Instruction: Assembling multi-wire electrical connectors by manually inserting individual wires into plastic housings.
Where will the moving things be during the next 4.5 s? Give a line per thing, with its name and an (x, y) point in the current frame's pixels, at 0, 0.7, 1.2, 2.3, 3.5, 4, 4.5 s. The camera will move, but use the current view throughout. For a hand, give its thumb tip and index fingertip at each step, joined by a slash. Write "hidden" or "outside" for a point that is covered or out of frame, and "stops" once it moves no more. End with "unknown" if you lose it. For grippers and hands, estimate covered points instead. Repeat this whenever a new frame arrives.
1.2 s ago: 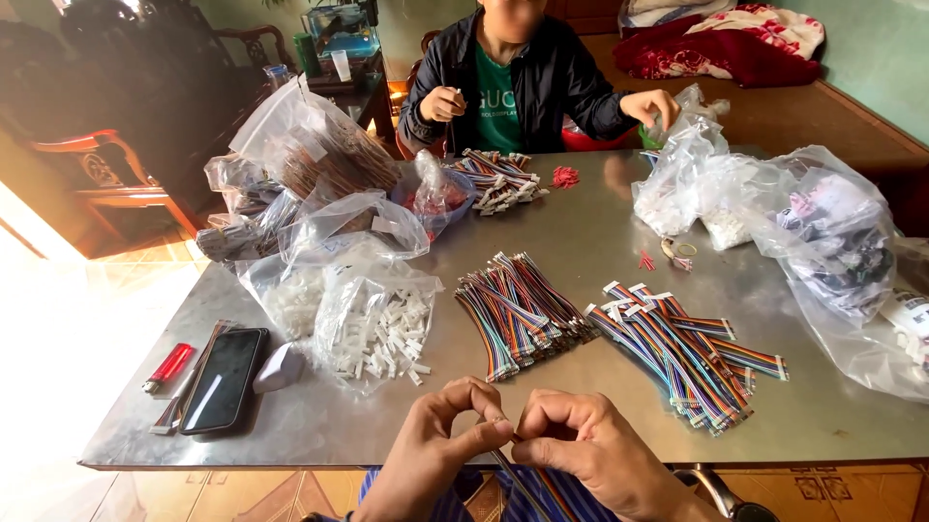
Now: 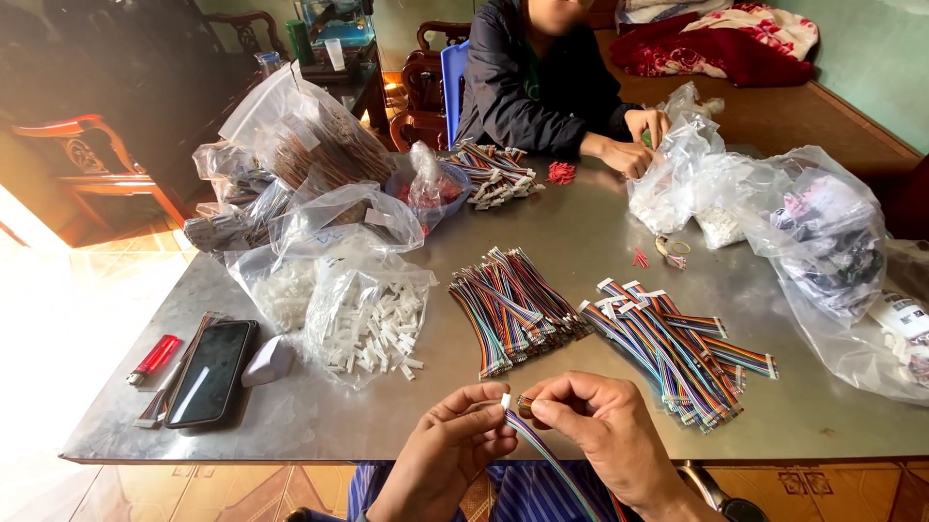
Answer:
rainbow ribbon cable with white connector: (549, 457) (552, 459) (560, 462) (572, 455) (543, 429) (528, 419) (514, 412)
left hand: (502, 413)/(507, 394) (506, 415)/(512, 398) (516, 416)/(515, 397) (508, 400)/(510, 386) (503, 400)/(506, 387) (499, 386)/(511, 388) (503, 386)/(509, 394)
right hand: (535, 407)/(533, 420) (533, 410)/(531, 423) (539, 409)/(539, 425) (527, 394)/(532, 413) (519, 398)/(525, 416) (517, 397)/(520, 419) (513, 401)/(511, 416)

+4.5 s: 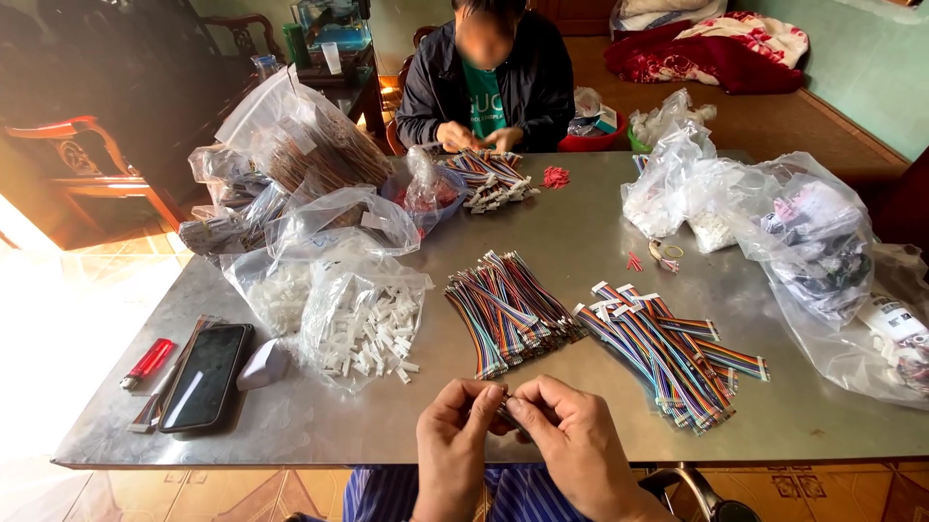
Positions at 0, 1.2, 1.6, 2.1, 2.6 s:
rainbow ribbon cable with white connector: (502, 302) (496, 297) (485, 337) (482, 382) (480, 398)
left hand: (500, 390)/(506, 398) (502, 408)/(493, 362) (514, 375)/(519, 382) (494, 432)/(492, 443) (492, 435)/(491, 448)
right hand: (510, 405)/(508, 420) (526, 315)/(536, 319) (522, 377)/(530, 384) (496, 421)/(490, 416) (504, 425)/(498, 430)

